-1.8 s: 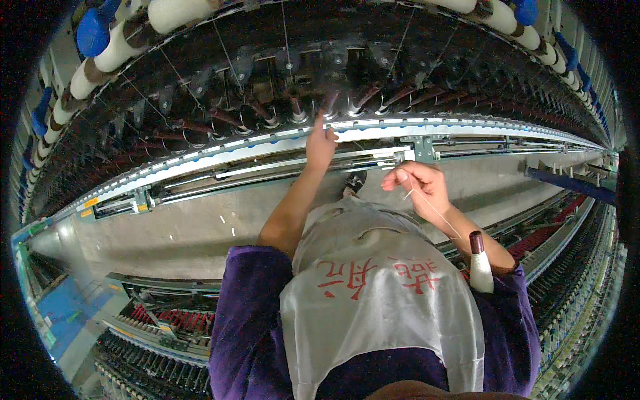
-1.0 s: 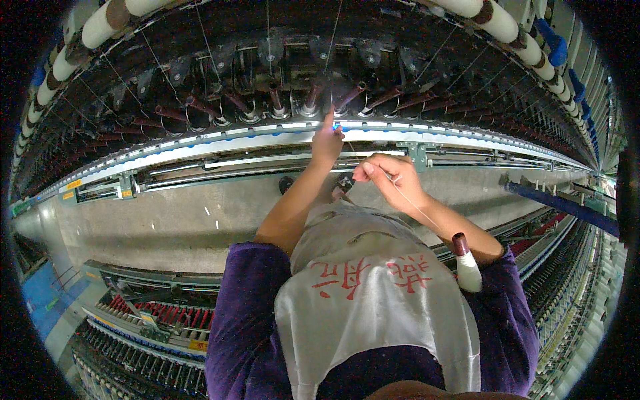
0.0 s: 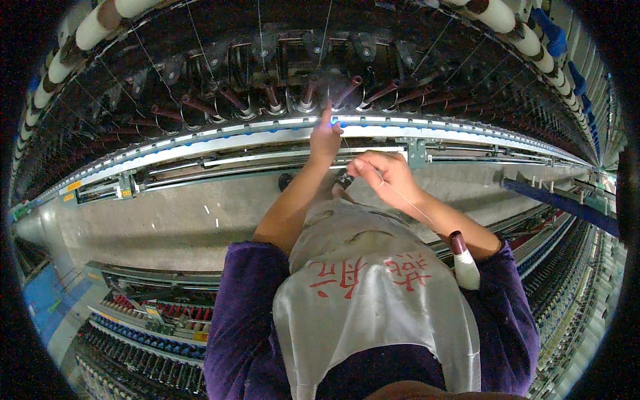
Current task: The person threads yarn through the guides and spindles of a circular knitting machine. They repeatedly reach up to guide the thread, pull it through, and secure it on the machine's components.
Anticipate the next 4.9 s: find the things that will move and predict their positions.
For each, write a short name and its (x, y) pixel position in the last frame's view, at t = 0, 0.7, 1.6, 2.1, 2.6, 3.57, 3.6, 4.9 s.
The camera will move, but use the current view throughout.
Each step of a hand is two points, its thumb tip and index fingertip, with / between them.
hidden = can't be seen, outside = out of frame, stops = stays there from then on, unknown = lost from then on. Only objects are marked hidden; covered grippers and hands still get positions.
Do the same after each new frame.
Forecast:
maroon bobbin of white yarn: (464, 262) (458, 266) (459, 263) (451, 264) (444, 259) (457, 247) (457, 248) (473, 253)
left hand: (338, 124)/(327, 102) (339, 125)/(329, 102) (338, 124)/(329, 102) (339, 125)/(329, 101) (343, 126)/(328, 100) (338, 122)/(328, 101) (338, 122)/(327, 100) (349, 148)/(347, 136)
right hand: (357, 162)/(354, 166) (349, 154)/(348, 157) (350, 169)/(350, 171) (339, 145)/(339, 147) (336, 134)/(337, 137) (351, 155)/(351, 156) (350, 154)/(351, 155) (415, 103)/(404, 101)

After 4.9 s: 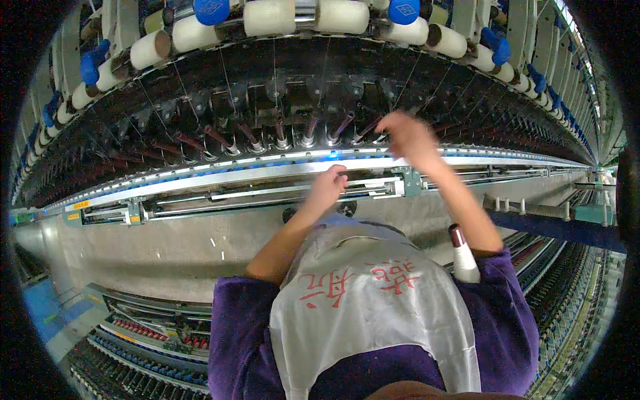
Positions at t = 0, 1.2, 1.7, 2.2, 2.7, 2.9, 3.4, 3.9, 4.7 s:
maroon bobbin of white yarn: (463, 256) (447, 245) (424, 273) (420, 298) (414, 314) (418, 319) (439, 332) (491, 313) (509, 238)
left hand: (348, 180)/(346, 170) (348, 253)/(371, 245) (372, 256)/(384, 249) (406, 274)/(406, 273) (415, 291)/(417, 290) (429, 299)/(430, 299) (442, 337)/(435, 334) (490, 321)/(489, 315) (509, 242)/(507, 238)
right hand: (399, 135)/(392, 134) (420, 10)/outside (432, 46)/(438, 40) (439, 187)/(441, 186) (443, 242)/(444, 243) (458, 253)/(459, 255) (446, 289)/(448, 289) (460, 284)/(462, 282) (496, 245)/(496, 244)

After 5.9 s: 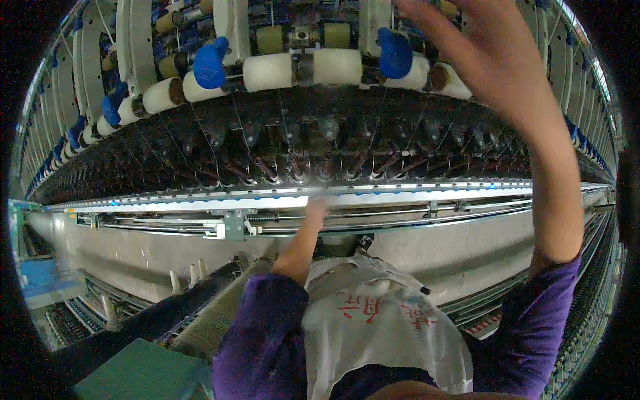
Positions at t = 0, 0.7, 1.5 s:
left hand: (326, 201)/(316, 194) (324, 202)/(321, 198) (318, 215)/(323, 212)
right hand: (414, 19)/outside outside (363, 11)/(359, 4)

